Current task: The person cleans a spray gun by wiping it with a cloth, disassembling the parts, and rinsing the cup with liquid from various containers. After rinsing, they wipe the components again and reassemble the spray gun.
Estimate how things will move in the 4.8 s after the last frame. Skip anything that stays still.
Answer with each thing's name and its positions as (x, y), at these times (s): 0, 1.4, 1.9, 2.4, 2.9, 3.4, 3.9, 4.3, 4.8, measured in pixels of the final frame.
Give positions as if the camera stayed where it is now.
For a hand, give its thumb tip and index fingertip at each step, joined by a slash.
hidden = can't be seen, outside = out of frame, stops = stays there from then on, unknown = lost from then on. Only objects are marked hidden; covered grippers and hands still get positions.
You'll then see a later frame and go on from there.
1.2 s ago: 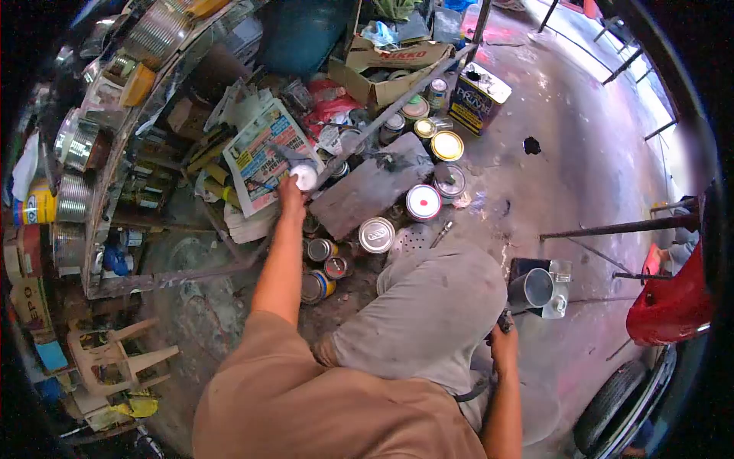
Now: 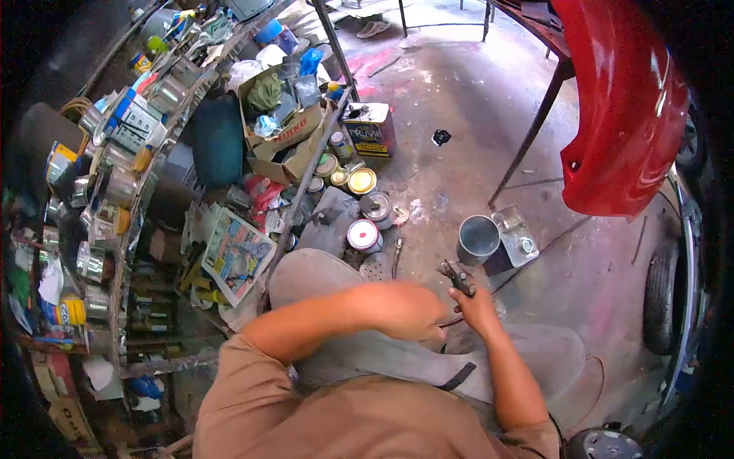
spray gun with metal cup: (469, 257) (455, 263) (448, 273) (454, 267) (470, 235) (472, 236) (462, 234) (460, 234) (464, 242)
small metal can with yellow-green label: (341, 145) (341, 145) (341, 145) (343, 141) (425, 236) (427, 263) (427, 258) stops
small round gray can lid: (337, 138) (337, 138) (340, 138) (344, 138) (369, 170) (397, 208) (427, 251) (410, 243) (371, 190)
left hand: (435, 337)/(431, 317) (304, 132)/(299, 132) (340, 144)/(339, 131) (343, 149)/(337, 133) (419, 235)/(424, 226) (424, 260)/(431, 250) (423, 263)/(430, 250) (416, 241)/(413, 235) (364, 180)/(372, 186)
right hand: (450, 292)/(458, 275) (448, 288)/(455, 278) (441, 288)/(442, 280) (448, 284)/(449, 276) (450, 262)/(460, 245) (454, 268)/(463, 250) (444, 265)/(455, 245) (438, 264)/(447, 249) (444, 271)/(455, 258)

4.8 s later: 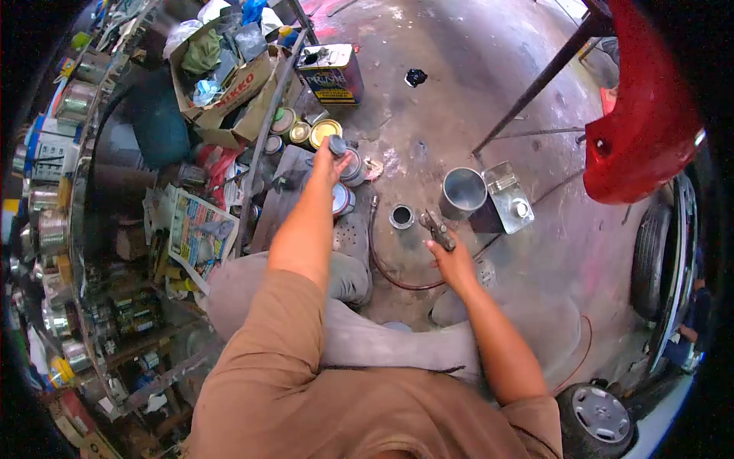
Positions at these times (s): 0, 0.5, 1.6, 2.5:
spray gun with metal cup: (452, 209) (458, 208) (474, 211) (467, 219)
small metal can with yellow-green label: (401, 217) (401, 217) (426, 287) (432, 203)
small round gray can lid: (337, 146) (324, 137) stops
left hand: (327, 136)/(338, 140) (348, 162)/(343, 155) (418, 301)/(428, 280) (430, 216)/(427, 190)
right hand: (430, 245)/(441, 226) (434, 241)/(445, 226) (452, 240)/(460, 226) (452, 248)/(460, 233)

